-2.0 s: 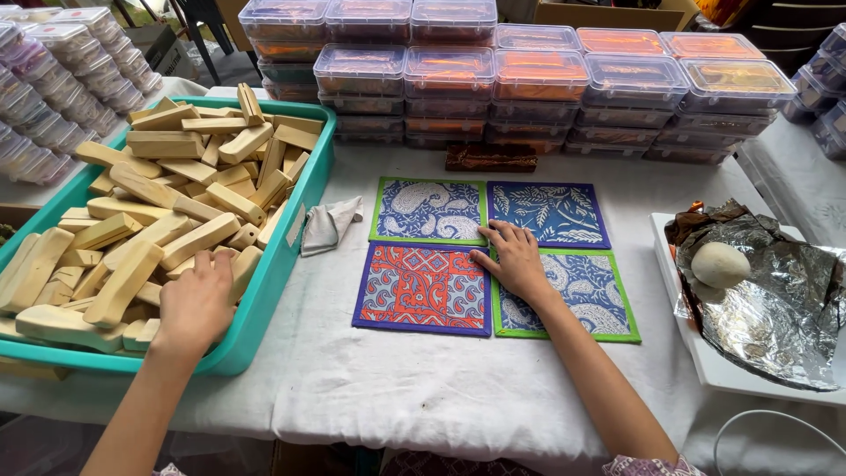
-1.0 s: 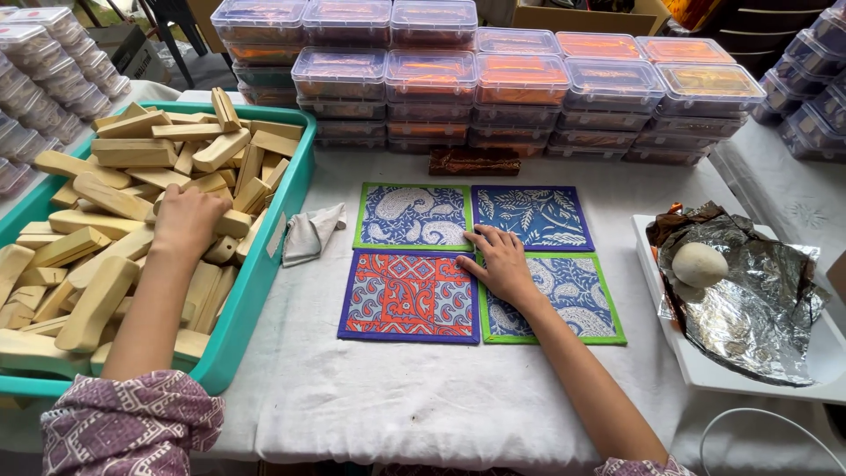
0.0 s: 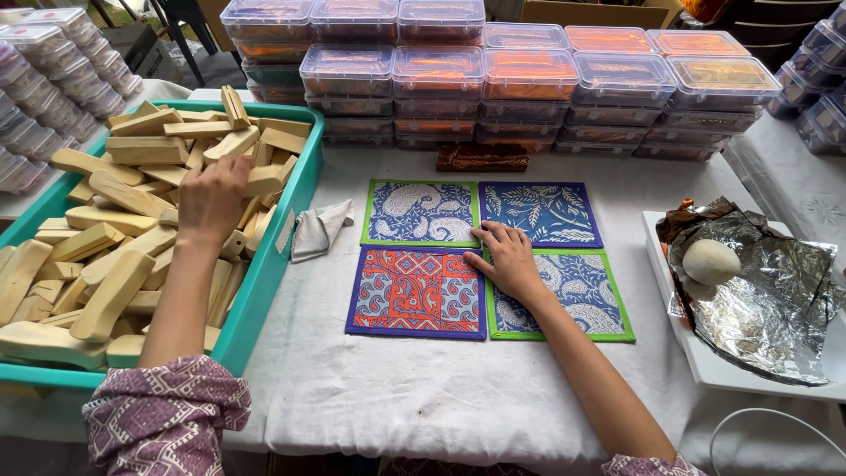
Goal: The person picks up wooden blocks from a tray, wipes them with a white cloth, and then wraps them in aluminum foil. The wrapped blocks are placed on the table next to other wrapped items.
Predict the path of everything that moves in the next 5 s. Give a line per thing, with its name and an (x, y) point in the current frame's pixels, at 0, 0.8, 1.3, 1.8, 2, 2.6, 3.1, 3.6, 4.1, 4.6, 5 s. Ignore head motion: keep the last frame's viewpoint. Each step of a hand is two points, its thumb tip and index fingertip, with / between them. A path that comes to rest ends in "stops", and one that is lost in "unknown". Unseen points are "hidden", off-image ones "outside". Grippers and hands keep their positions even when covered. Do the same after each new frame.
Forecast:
white cloth: (320, 230) (320, 230) (320, 230) (320, 229) (340, 224) (500, 211) (495, 244) (512, 214) (523, 217) (520, 233) (499, 242)
pale wooden block: (260, 181) (497, 238) (499, 224) (502, 222) (506, 225) (512, 247) (518, 217) (522, 197) (514, 218) (515, 213) (504, 200)
pale wooden block: hidden (472, 213) (466, 236) (447, 229) stops
left hand: (242, 181)/(246, 168) (489, 228)/(457, 209) (465, 224)/(453, 223) (367, 217)/(354, 197) (393, 201)/(385, 186) (491, 185)/(485, 155) (466, 194)/(458, 174) (483, 216)/(477, 203) (512, 239)/(497, 202) (519, 264)/(509, 217) (507, 245)/(486, 198)
right hand: (465, 257)/(475, 230) (481, 240)/(490, 213) (496, 235)/(497, 211) (502, 230)/(511, 214) (501, 229)/(513, 210) (519, 194)/(525, 155) (494, 230)/(510, 205) (526, 206)/(529, 194) (531, 205)/(515, 203) (531, 202)/(516, 191) (520, 206)/(504, 201)

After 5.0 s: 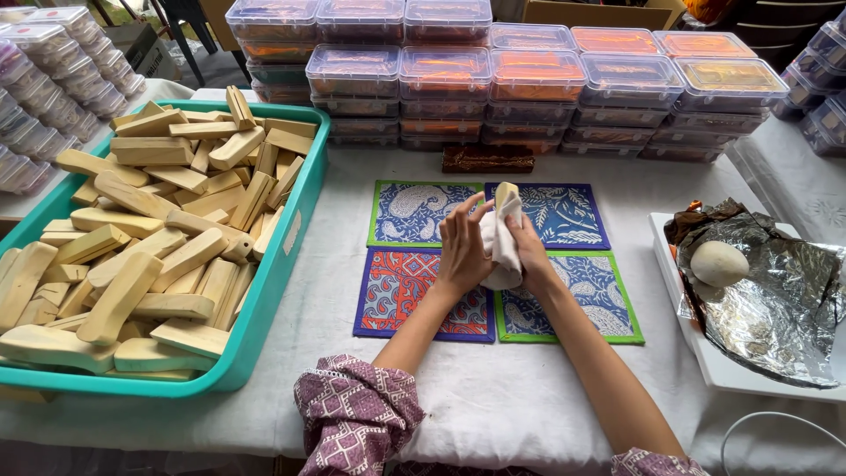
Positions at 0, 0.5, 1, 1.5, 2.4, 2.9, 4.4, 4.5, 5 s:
white cloth: (501, 247) (518, 239) (530, 237) (519, 245) (544, 230) (505, 244) (512, 246) (527, 240) (539, 227)
pale wooden block: (506, 205) (502, 208) (507, 240) (513, 213) (532, 248) (512, 218) (485, 216) (501, 219) (537, 254)
left hand: (509, 250)/(488, 203) (502, 235)/(482, 193) (516, 248)/(498, 227) (522, 263)/(502, 211) (531, 275)/(515, 251) (517, 258)/(488, 203) (502, 244)/(466, 193) (502, 239)/(480, 200) (536, 282)/(539, 247)
right hand: (522, 211)/(505, 205) (529, 212)/(517, 209) (555, 212)/(538, 208) (536, 209)/(513, 212) (567, 205)/(542, 204) (533, 209)/(511, 209) (512, 219)/(501, 218) (533, 213)/(520, 214) (564, 212)/(547, 213)

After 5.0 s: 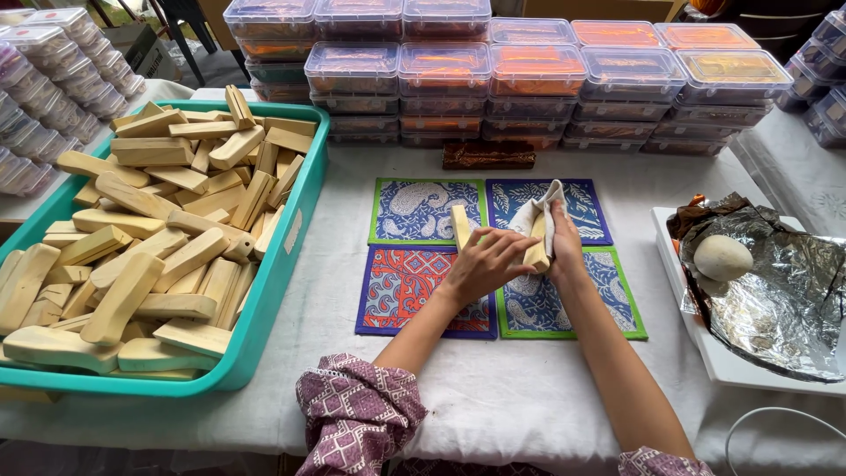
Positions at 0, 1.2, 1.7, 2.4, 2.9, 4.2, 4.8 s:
white cloth: (538, 218) (517, 225) (524, 210) (528, 206) (529, 217) (531, 222) (545, 199)
pale wooden block: (537, 245) (497, 199) (511, 228) (514, 225) (512, 228) stops
pale wooden block: (461, 227) (461, 227) (461, 227) (461, 227) (461, 227) (465, 215) (490, 209)
left hand: (536, 273)/(538, 237) (518, 245)/(490, 195) (510, 233)/(490, 199) (518, 245)/(506, 202) (523, 248)/(500, 221) (487, 234)/(481, 203) (491, 225)/(486, 211)
right hand: (563, 202)/(547, 204) (522, 204)/(513, 200) (527, 218)/(534, 213) (531, 206)/(537, 222) (564, 201)/(541, 199) (542, 204)/(540, 218) (579, 201)/(557, 190)

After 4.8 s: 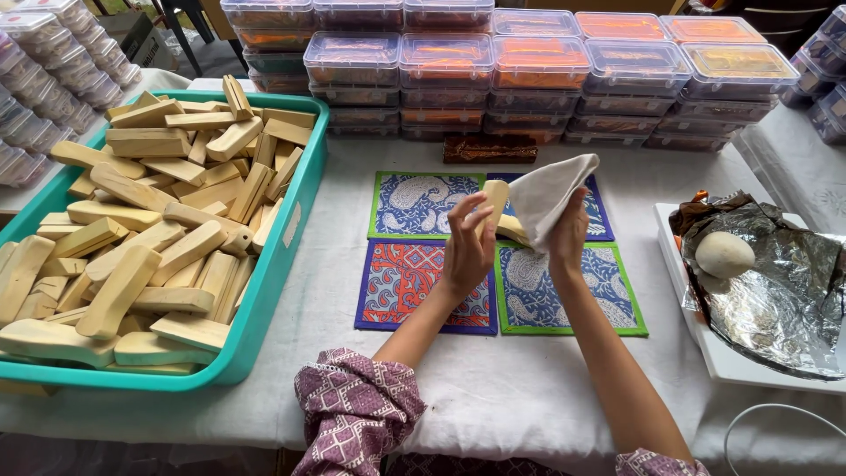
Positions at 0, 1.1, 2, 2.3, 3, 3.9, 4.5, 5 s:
white cloth: (546, 196) (515, 227) (533, 217) (546, 209) (516, 223) (523, 231) (530, 224) (550, 209)
pale wooden block: (492, 205) (508, 188) (516, 227) (539, 242) (493, 216) (527, 207) (498, 220) (549, 244)
left hand: (491, 221)/(486, 206) (514, 237)/(489, 201) (517, 240)/(505, 232) (538, 265)/(526, 228) (507, 240)/(486, 191) (529, 251)/(507, 202) (509, 230)/(492, 203) (535, 273)/(537, 239)
right hand: (580, 198)/(558, 186) (526, 201)/(518, 190) (555, 193)/(541, 189) (573, 189)/(557, 190) (518, 206)/(508, 208) (545, 197)/(530, 193) (542, 196)/(530, 201) (573, 191)/(558, 192)

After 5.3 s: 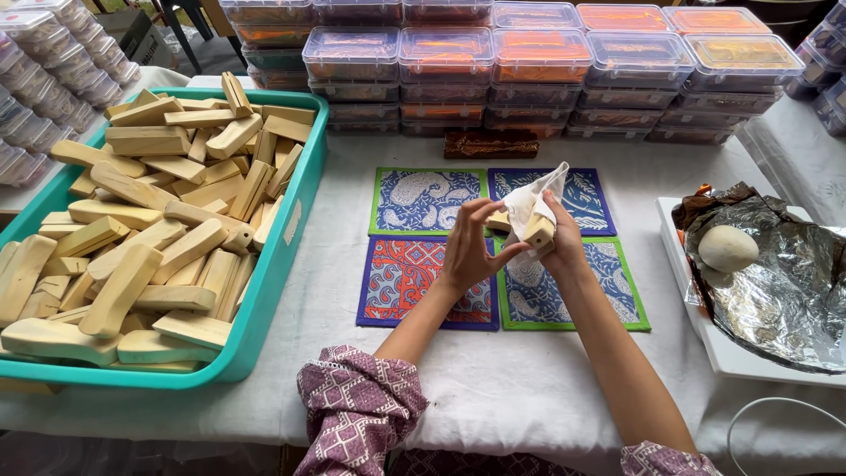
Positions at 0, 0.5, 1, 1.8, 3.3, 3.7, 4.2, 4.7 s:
white cloth: (533, 205) (522, 212) (516, 208) (567, 204) (548, 202) (523, 209) (528, 215) (514, 198)
pale wooden block: (539, 230) (530, 208) (497, 191) (538, 221) (534, 239) (511, 203) (506, 214) hidden
left hand: (529, 249)/(498, 201) (524, 246)/(492, 191) (509, 233)/(481, 180) (520, 241)/(515, 207) (537, 272)/(533, 218) (524, 254)/(507, 195) (517, 247)/(506, 203) (518, 238)/(482, 180)
right hand: (550, 192)/(533, 192) (539, 194)/(527, 187) (521, 201)/(509, 198) (579, 185)/(570, 188) (557, 190)/(545, 190) (531, 195)/(524, 192) (532, 203)/(530, 194) (520, 201)/(536, 170)

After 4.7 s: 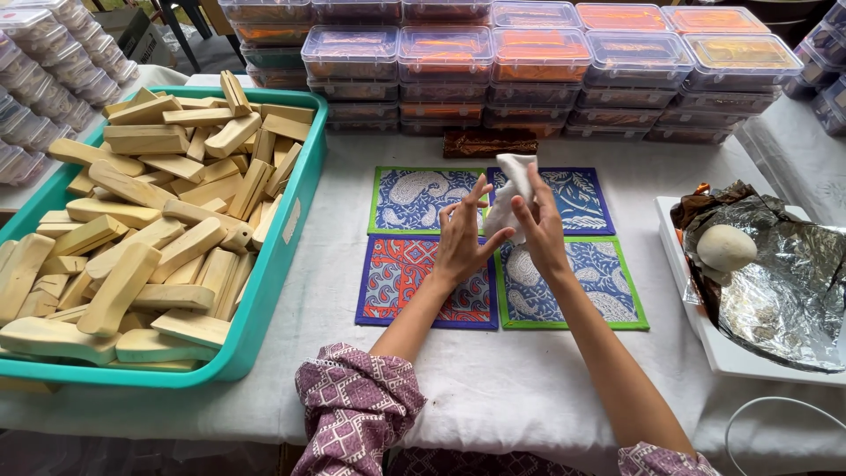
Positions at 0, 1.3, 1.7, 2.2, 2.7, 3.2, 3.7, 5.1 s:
white cloth: (510, 196) (343, 203) (351, 205) stops
pale wooden block: hidden (500, 213) (515, 221) (521, 204) (522, 212) (524, 210) (527, 212) (537, 211)
pale wooden block: hidden (484, 230) (496, 214) (481, 202) (492, 212) (490, 211) (492, 204) (515, 212)
left hand: (515, 236)/(479, 178) (402, 194)/(402, 174) (492, 236)/(481, 209) (482, 207)/(462, 179) (503, 224)/(479, 180) (488, 215)/(476, 184) (501, 220)/(476, 182) (521, 238)/(495, 198)
right hand: (517, 199)/(533, 167) (493, 223)/(504, 200) (509, 217)/(512, 190) (515, 217)/(523, 195) (534, 198)/(520, 191) (535, 198)/(520, 190) (537, 199)/(529, 187) (531, 196)/(513, 189)

